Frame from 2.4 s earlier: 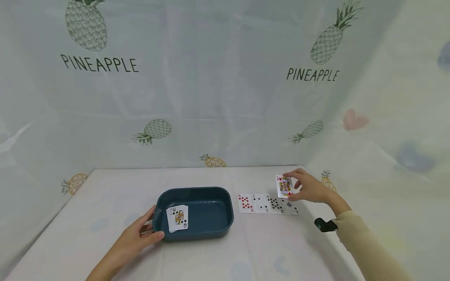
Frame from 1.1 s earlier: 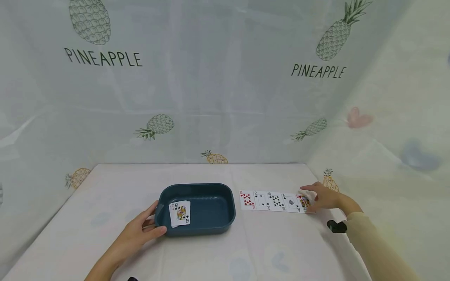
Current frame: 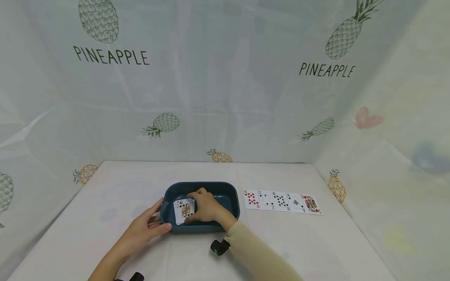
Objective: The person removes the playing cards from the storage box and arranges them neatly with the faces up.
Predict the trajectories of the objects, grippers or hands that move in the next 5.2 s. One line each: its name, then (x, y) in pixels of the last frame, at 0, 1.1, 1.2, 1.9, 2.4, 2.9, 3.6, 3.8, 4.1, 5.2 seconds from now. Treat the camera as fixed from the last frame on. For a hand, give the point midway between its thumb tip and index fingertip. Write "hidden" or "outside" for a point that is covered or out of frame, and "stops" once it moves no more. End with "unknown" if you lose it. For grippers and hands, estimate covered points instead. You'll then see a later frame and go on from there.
queen of spades card: (186, 210) (190, 206) (193, 203) (244, 195) (256, 218) (255, 222) stops
right hand: (185, 210) (190, 208) (192, 206) (245, 199) (258, 222) (256, 229) (225, 202) (206, 200) (186, 209) (186, 214)

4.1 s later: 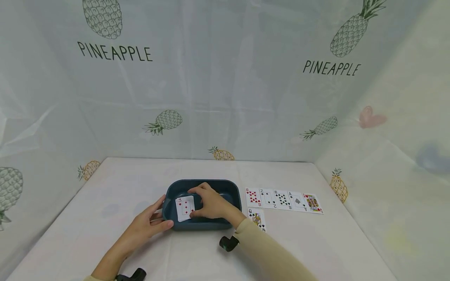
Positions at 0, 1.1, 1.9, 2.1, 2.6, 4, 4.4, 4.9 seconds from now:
three of diamonds card: (186, 208) (189, 207) (192, 206) (194, 203) (214, 194) (274, 220) stops
right hand: (188, 206) (188, 211) (192, 209) (194, 206) (215, 197) (278, 224) (277, 225) (272, 216)

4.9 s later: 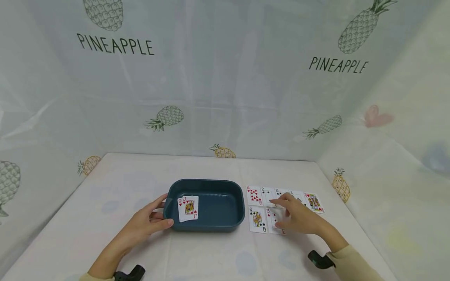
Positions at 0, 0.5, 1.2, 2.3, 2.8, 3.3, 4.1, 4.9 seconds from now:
jack of hearts card: (190, 208) (190, 208) (193, 206) (196, 205) (196, 205) (197, 204) (207, 198) (289, 212)
right hand: (274, 216) (208, 198) (192, 205) (195, 209) (195, 210) (195, 209) (208, 200) (290, 215)

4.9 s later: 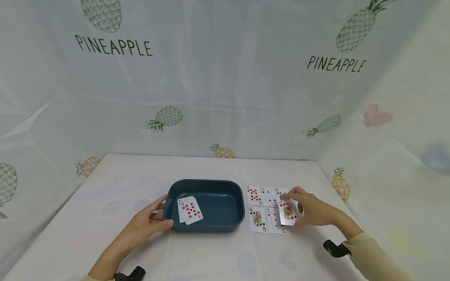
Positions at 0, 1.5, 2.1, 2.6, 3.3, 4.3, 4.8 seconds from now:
jack of hearts card: (288, 211) hidden (292, 222) stops
nine of hearts card: (191, 210) (191, 210) (190, 209) (193, 207) (194, 207) (220, 192) (276, 194)
right hand: (290, 214) (223, 193) (191, 207) (193, 210) (193, 211) (219, 195) (276, 198)

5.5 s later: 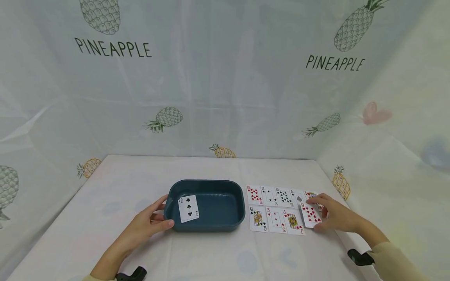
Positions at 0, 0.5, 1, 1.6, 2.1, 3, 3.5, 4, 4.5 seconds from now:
three of clubs card: (188, 208) (188, 208) (188, 208) (188, 208) (188, 208) (191, 207) (193, 207) (197, 204) (200, 204)
right hand: (313, 218) (312, 228) (311, 230) (264, 194) (196, 197) (192, 210) (192, 210) (195, 207) (199, 206)

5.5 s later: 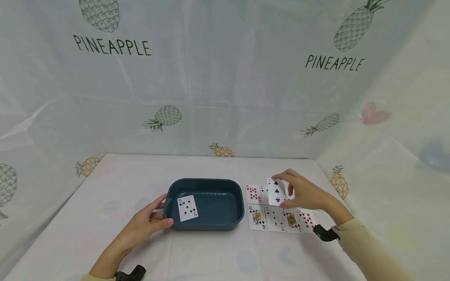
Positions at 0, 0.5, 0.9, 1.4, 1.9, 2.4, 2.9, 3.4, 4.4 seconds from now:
three of clubs card: (277, 191) (320, 212) (326, 222) stops
right hand: (279, 196) (323, 216) (329, 227) (320, 218) (243, 188) (192, 201) (186, 212) stops

